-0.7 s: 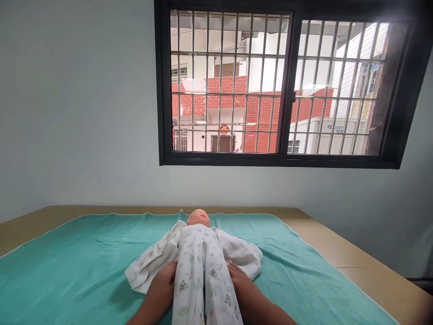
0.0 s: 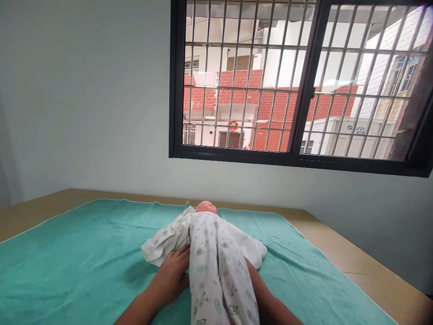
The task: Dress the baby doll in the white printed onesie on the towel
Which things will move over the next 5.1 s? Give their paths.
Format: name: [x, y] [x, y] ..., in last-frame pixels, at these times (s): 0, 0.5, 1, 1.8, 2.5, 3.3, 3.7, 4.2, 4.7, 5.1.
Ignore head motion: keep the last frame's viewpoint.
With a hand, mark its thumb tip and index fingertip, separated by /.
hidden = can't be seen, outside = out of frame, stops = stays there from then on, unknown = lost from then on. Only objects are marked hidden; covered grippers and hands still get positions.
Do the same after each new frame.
white printed onesie: [208, 242] [206, 249] [206, 253] [205, 255] [200, 254] [203, 253] [205, 254] [201, 248] [204, 250] [205, 252]
left hand: [191, 273]/[203, 252] [190, 272]/[198, 268] [171, 299]/[171, 308] [154, 266]/[151, 257] [141, 274]/[155, 252] [192, 260]/[179, 276] [195, 223]/[192, 229] [191, 220]/[193, 217] [200, 227]/[202, 228] [206, 234]/[208, 238]
right hand: [228, 269]/[221, 265] [229, 295]/[222, 291] unknown

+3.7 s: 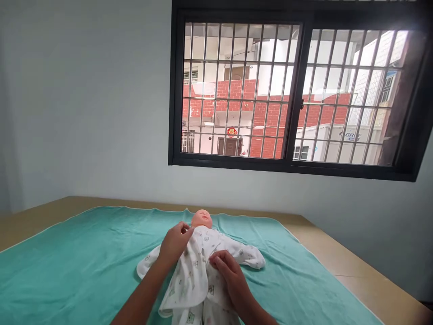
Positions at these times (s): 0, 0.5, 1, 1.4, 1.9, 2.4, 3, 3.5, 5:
left hand: [192, 228]/[190, 234] [189, 225]/[190, 223] [197, 231]/[199, 233] [203, 238]/[205, 242] [205, 255]/[202, 258] [197, 222]/[199, 228] [200, 222]/[200, 223] [206, 220]/[203, 222] [205, 221]/[201, 224]
right hand: [216, 255]/[213, 262] [213, 237]/[216, 239] [209, 224]/[209, 224] [209, 224]/[213, 234] [208, 243]/[213, 245] [207, 225]/[208, 229] [203, 228]/[209, 234] unknown

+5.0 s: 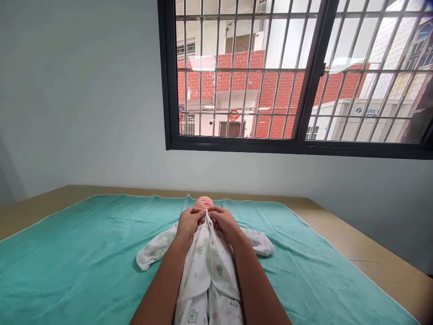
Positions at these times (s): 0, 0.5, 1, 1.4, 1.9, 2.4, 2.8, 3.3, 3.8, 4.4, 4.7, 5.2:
left hand: [208, 209]/[204, 212] [208, 210]/[202, 214] [206, 211]/[200, 210] [204, 214]/[201, 210] [211, 227]/[211, 229] [212, 217]/[207, 222] [215, 218]/[207, 223] [211, 218]/[204, 221] [215, 216]/[207, 223] [211, 218]/[206, 214] [205, 224]/[202, 224] [206, 253]/[208, 242]
right hand: [208, 215]/[206, 213] [203, 216]/[204, 214] [208, 213]/[210, 214] [203, 230]/[215, 231] [215, 227]/[215, 229] [211, 218]/[212, 220] [212, 217]/[215, 218] [210, 217]/[211, 222] [210, 225]/[211, 226] [211, 219]/[214, 224] [205, 228]/[211, 233] [213, 251]/[222, 257]

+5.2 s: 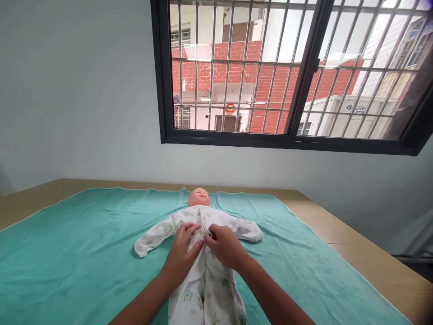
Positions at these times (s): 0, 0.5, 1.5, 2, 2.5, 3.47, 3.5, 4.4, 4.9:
left hand: [201, 239]/[203, 229] [204, 241]/[205, 239] [204, 233]/[204, 239] [203, 233]/[202, 239] [204, 233]/[204, 241] [199, 234]/[198, 242] stops
right hand: [208, 238]/[215, 242] [208, 231]/[212, 240] [207, 233]/[211, 243] [207, 239]/[209, 245] [205, 242]/[207, 243] stops

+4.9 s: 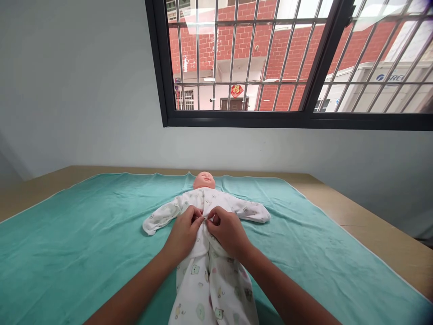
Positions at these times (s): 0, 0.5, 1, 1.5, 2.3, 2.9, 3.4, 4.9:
left hand: [203, 216]/[203, 221] [205, 222]/[206, 216] [202, 222]/[205, 214] [204, 221]/[205, 219] [205, 221]/[202, 215] [197, 227]/[202, 228] [181, 264]/[183, 258] [153, 227]/[152, 218]
right hand: [211, 222]/[210, 223] [212, 222]/[209, 224] [213, 223]/[211, 224] [212, 223]/[211, 225] [210, 223]/[211, 227] [216, 226]/[214, 229] [243, 265]/[233, 249] [266, 233]/[263, 218]

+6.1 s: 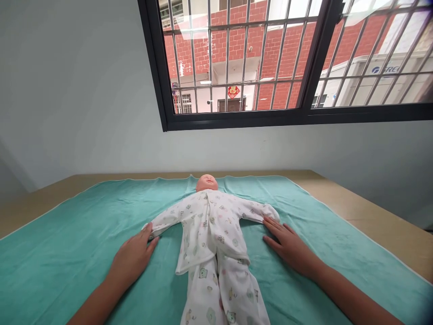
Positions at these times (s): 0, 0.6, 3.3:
left hand: [157, 236]/[153, 223] [163, 240]/[165, 237] [173, 249]/[174, 264]
right hand: [264, 237]/[259, 220] [264, 237]/[260, 223] [241, 272]/[240, 279]

